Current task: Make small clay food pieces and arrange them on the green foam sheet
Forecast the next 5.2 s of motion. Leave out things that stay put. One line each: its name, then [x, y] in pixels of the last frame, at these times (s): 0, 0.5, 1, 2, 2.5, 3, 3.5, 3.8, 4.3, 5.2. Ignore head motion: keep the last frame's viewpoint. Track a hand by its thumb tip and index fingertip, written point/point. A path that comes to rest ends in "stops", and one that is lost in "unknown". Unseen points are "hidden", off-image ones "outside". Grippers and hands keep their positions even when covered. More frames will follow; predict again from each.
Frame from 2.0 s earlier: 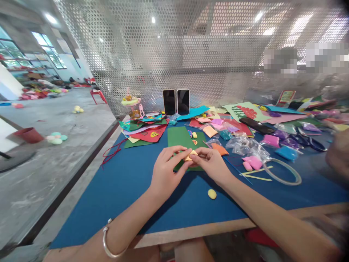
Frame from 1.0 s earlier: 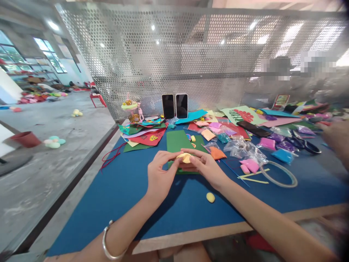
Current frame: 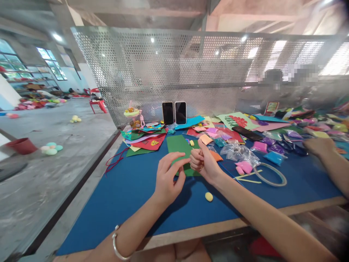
pale yellow-orange clay lump: [184, 168] [177, 184] [169, 202] [169, 202] [169, 202] [169, 202] [169, 202] [169, 202] [169, 202] [163, 204]
green foam sheet: [179, 147] [179, 147] [179, 147] [182, 154] [171, 154] [172, 158] stops
round purple clay piece: hidden hidden hidden [176, 147] [176, 144] [176, 143] [175, 144] [165, 150] stops
left hand: [180, 168]/[190, 161] [138, 181]/[141, 170] [134, 183]/[142, 172] [200, 192]/[200, 179] [176, 163]/[182, 157] [199, 204]/[196, 176] [200, 214]/[198, 181] [201, 214]/[198, 182] [160, 226]/[158, 200] [155, 236]/[150, 204]
right hand: [199, 137]/[204, 159] [147, 232]/[147, 195] [168, 171]/[155, 168] [157, 177]/[149, 167] [183, 187]/[171, 175] [184, 143]/[175, 141] [175, 144]/[175, 143] [164, 151]/[168, 151] [181, 191]/[178, 177] [156, 235]/[162, 198]

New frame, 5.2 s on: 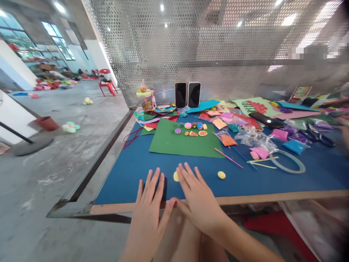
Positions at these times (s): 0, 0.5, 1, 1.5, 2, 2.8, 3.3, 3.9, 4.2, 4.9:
pale yellow-orange clay lump: [177, 176] [176, 180] [184, 175] hidden hidden [191, 170] [191, 170] [191, 170] [193, 168] [193, 167]
left hand: [170, 199]/[167, 174] [166, 188]/[172, 172] [188, 182]/[183, 176] [210, 160]/[210, 154] [220, 159]/[217, 149] [224, 152]/[223, 143] [211, 159]/[208, 149] [169, 175]/[178, 174] [179, 187]/[187, 173] [191, 184]/[193, 166]
right hand: [171, 199]/[176, 171] [187, 181]/[180, 172] [212, 162]/[206, 158] [223, 167]/[217, 169] [219, 173]/[216, 173] [224, 168]/[220, 169] [227, 167]/[222, 167] [227, 163]/[226, 154] [203, 187]/[195, 175] [224, 179]/[221, 165]

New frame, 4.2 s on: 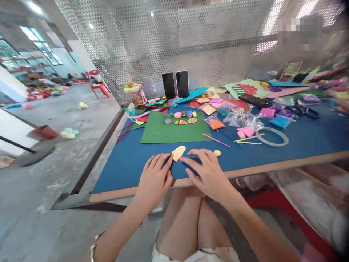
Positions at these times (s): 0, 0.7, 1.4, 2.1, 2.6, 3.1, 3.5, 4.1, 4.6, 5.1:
pale yellow-orange clay lump: [178, 153] [179, 151] [183, 150] [178, 152] [171, 150] [178, 153] [178, 150] [178, 154] [181, 155] [175, 149]
left hand: [168, 171]/[175, 159] [179, 167]/[180, 151] [186, 167]/[183, 150] [174, 155]/[179, 149] [173, 154]/[175, 146] [180, 156]/[178, 152] [172, 151]/[169, 149] [178, 155]/[177, 154] [184, 159]/[182, 153] [167, 147]/[166, 148]
right hand: [188, 168]/[181, 159] [208, 159]/[205, 147] [216, 139]/[213, 137] [194, 151]/[192, 145] [177, 159]/[175, 153] [182, 154]/[179, 151] [188, 148]/[187, 148] [181, 158]/[181, 153] [185, 153]/[180, 154] [185, 153]/[185, 150]

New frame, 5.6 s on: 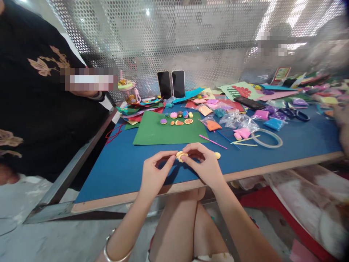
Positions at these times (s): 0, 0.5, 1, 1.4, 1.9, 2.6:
pale yellow-orange clay lump: [181, 156] [177, 156] [178, 164] [182, 157] [180, 155] [193, 143]
left hand: [176, 157]/[178, 155] [173, 153]/[172, 153] [178, 156]/[176, 156] [184, 161]/[184, 152] [177, 154]/[177, 154] [197, 157]/[192, 132]
right hand: [182, 157]/[183, 153] [182, 155]/[182, 153] [179, 164]/[178, 152] [183, 155]/[183, 152] [182, 156]/[181, 153] [193, 141]/[184, 133]

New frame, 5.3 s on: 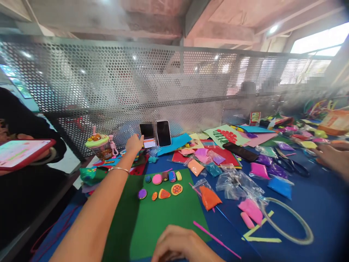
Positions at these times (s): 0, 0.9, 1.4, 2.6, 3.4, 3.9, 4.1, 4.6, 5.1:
left hand: [144, 135]/[140, 136] outside/[155, 229] outside/[137, 232] [168, 246]/[175, 214] outside/[204, 238] [173, 229]/[179, 214] [197, 253]/[195, 223] [202, 251]/[197, 222] [196, 239]/[193, 215]

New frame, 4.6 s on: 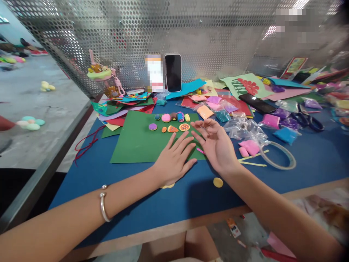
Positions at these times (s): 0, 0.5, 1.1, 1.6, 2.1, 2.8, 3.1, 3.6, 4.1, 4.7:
thin pink sculpting stick: [201, 151] [201, 151] [201, 151] [201, 151] [201, 151] [201, 151] [211, 158] [183, 168] [170, 179] [173, 167]
left hand: [198, 161]/[196, 147] [194, 154]/[194, 142] [182, 136]/[186, 129] [190, 169]/[194, 148] [197, 183]/[198, 154] [163, 148]/[170, 140] [168, 156]/[176, 138] [155, 177]/[171, 161] [161, 203]/[166, 175] [166, 180]/[169, 157]
right hand: [209, 130]/[209, 124] [210, 129]/[211, 122] [208, 128]/[207, 122] [245, 156]/[240, 154] [242, 160]/[243, 160] [228, 155]/[231, 156] [221, 163]/[219, 162] [198, 172]/[196, 171] [184, 195]/[179, 176] [179, 183]/[179, 158]

